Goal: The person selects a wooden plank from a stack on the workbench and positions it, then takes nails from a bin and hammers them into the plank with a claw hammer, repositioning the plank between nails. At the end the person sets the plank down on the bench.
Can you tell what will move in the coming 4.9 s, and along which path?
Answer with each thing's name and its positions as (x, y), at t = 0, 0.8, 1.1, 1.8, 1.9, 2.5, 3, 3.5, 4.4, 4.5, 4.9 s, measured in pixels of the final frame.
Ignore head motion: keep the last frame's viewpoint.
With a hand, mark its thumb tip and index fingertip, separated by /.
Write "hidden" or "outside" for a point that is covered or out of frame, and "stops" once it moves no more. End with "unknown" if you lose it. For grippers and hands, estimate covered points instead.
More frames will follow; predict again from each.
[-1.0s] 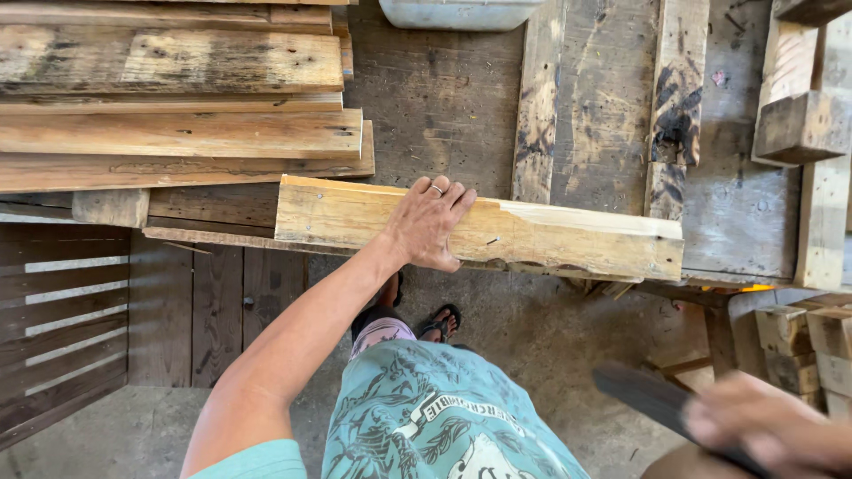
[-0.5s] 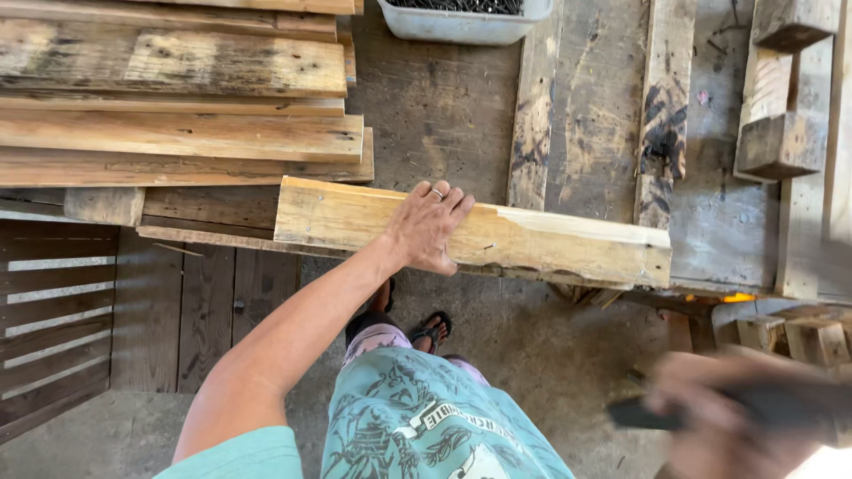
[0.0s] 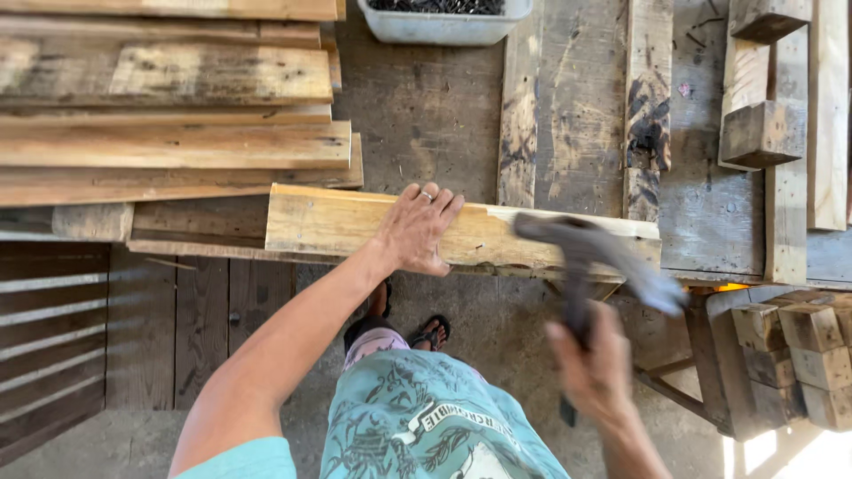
claw hammer with black handle: (578, 282) (665, 384) (763, 391) (571, 285) (565, 286) (626, 228) (625, 217) (538, 168) (540, 189) (571, 215) (562, 279)
left hand: (441, 267)/(456, 197) (448, 270)/(457, 199) (447, 268)/(456, 198) (388, 191)/(387, 164) (379, 203)/(381, 176) (408, 215)/(389, 203) (423, 215)/(405, 198) (409, 219)/(407, 204) (384, 208)/(380, 181) (399, 215)/(402, 187) (439, 229)/(443, 213)
right hand: (569, 339)/(582, 328) (561, 337)/(576, 330) (663, 345)/(675, 340) (544, 309)/(554, 312) (543, 313)/(552, 316) (612, 246)/(639, 223) (616, 238)/(640, 217) (536, 200)/(545, 172) (543, 221)/(554, 189) (561, 244)/(574, 219) (546, 306)/(566, 286)

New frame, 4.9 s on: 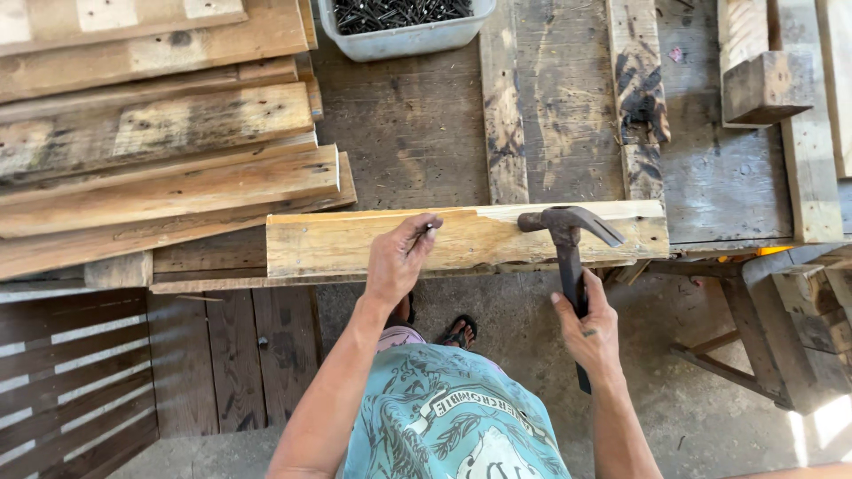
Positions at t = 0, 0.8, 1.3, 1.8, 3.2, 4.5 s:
claw hammer with black handle: (570, 266) (607, 253) (559, 256) (534, 255) (610, 309) (522, 265)
small dark nail: (425, 233) (474, 221) (476, 217) hidden hidden hidden
left hand: (436, 234)/(438, 217) (477, 225)/(476, 216) (475, 227)/(473, 209) (427, 209)/(417, 214) (430, 215)/(422, 217) (443, 265)/(440, 189)
right hand: (556, 296)/(575, 272) (586, 292)/(605, 255) (560, 301)/(574, 257) (538, 284)/(552, 269) (553, 305)/(565, 294) (484, 304)/(493, 293)

